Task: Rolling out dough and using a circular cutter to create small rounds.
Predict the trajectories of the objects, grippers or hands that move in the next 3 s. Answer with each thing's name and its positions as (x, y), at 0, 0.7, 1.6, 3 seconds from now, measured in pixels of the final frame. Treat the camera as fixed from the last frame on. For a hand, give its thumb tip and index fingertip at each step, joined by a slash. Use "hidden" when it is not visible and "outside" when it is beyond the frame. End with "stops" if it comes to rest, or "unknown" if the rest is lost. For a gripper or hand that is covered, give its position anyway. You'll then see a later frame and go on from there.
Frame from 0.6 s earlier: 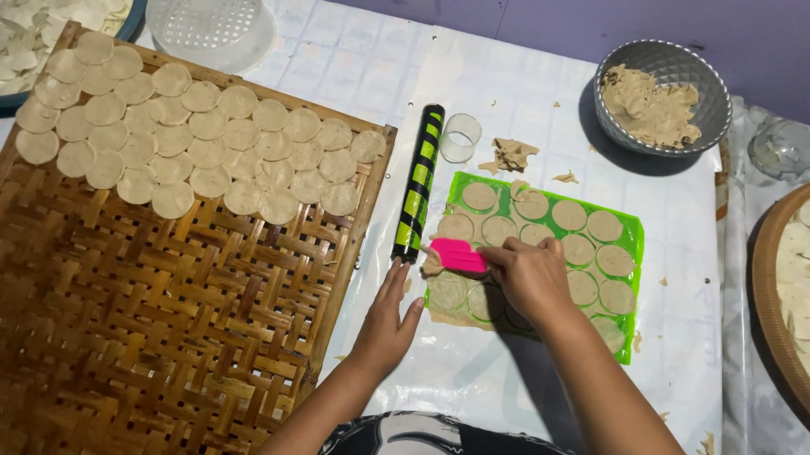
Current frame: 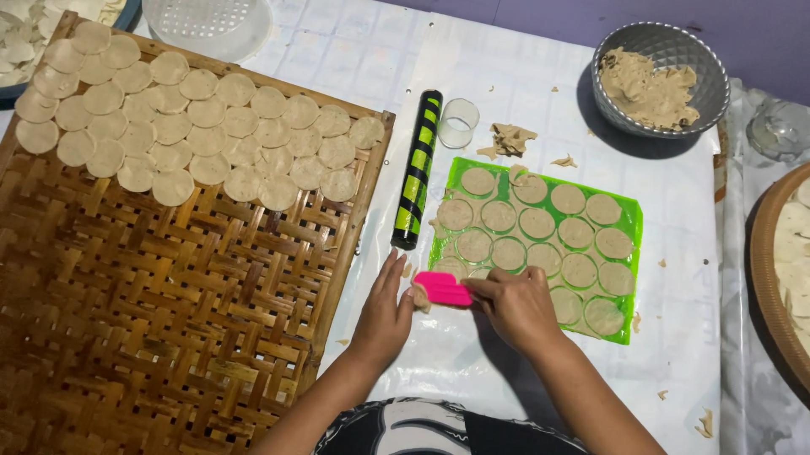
pink plastic spatula: (447, 289) (479, 338) (473, 347) (517, 352)
small clump of dough trimmings: (420, 297) (455, 312) (462, 316) (502, 323)
left hand: (412, 292)/(404, 257) (428, 314)/(426, 282) (407, 317)/(415, 287) (423, 322)/(439, 293)
right hand: (478, 298)/(470, 283) (496, 363)/(497, 365) (483, 374)/(477, 386) (523, 386)/(523, 392)

